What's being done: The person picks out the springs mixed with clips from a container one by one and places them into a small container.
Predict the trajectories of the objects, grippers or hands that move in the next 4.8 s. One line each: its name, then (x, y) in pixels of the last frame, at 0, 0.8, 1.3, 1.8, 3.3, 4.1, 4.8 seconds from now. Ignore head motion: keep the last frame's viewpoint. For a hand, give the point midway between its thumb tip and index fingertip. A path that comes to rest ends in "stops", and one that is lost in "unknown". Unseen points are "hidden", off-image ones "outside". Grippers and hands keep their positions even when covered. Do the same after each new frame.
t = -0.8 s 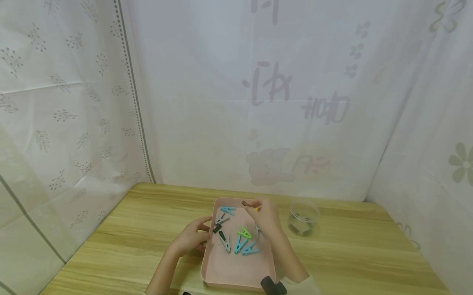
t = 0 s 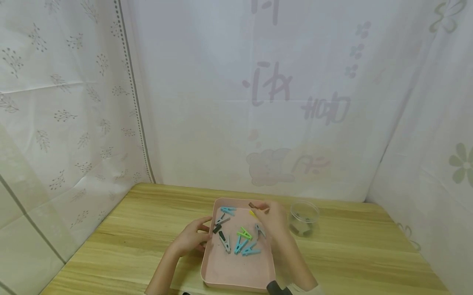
small black spring: (251, 205) (257, 207) (261, 207) (264, 207) (277, 207) (281, 207) (286, 205)
right hand: (264, 210) (270, 211) (273, 212) (275, 211) (289, 213) (293, 214) (299, 212)

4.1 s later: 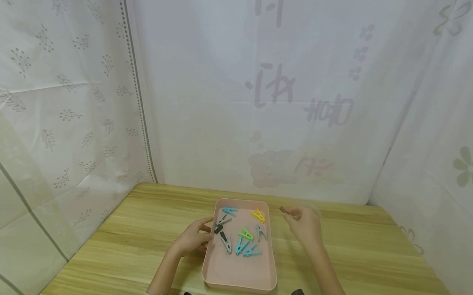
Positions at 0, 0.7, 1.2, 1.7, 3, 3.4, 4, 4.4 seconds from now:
small black spring: (282, 209) (288, 207) (294, 206) (300, 206) (313, 206) stops
right hand: (294, 216) (301, 214) (306, 212) (312, 212) (326, 212) (327, 213) (325, 215) (324, 216)

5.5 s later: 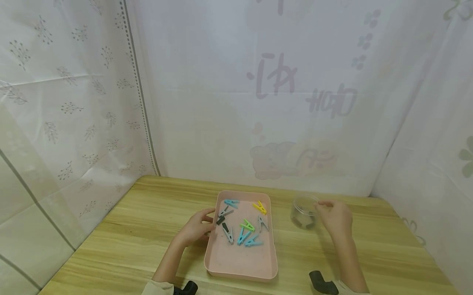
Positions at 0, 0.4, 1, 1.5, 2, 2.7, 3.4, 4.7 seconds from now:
right hand: (326, 205) (326, 203) (321, 201) (315, 200) (305, 201) (291, 203) (278, 203) (258, 208)

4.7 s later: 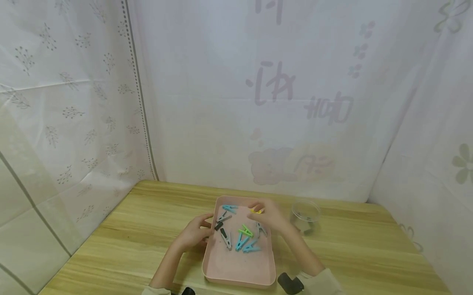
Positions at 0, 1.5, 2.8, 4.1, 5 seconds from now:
right hand: (257, 213) (241, 222) (234, 233) stops

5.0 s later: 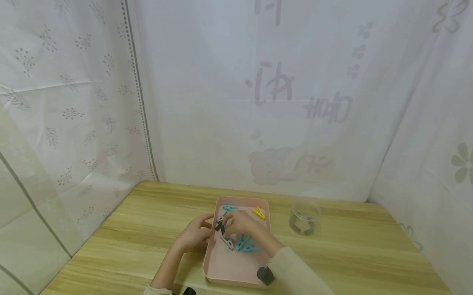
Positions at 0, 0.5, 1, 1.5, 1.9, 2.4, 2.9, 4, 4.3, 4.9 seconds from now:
small black spring: (222, 229) (224, 226) (225, 223) (229, 222) (233, 220) (236, 218) (240, 217) (253, 212) (258, 211) (265, 209)
right hand: (232, 233) (233, 231) (235, 227) (238, 227) (242, 225) (244, 223) (249, 222) (262, 214) (266, 213) (275, 211)

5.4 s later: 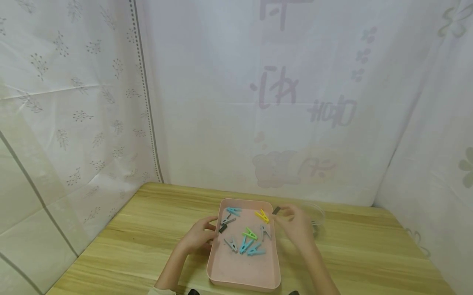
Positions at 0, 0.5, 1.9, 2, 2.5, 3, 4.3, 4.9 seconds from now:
small black spring: (276, 211) (283, 210) (303, 208) (305, 208) (312, 209) (314, 211) hidden hidden
right hand: (285, 213) (292, 213) (312, 210) (314, 210) (321, 210) (324, 212) (327, 214) (328, 212)

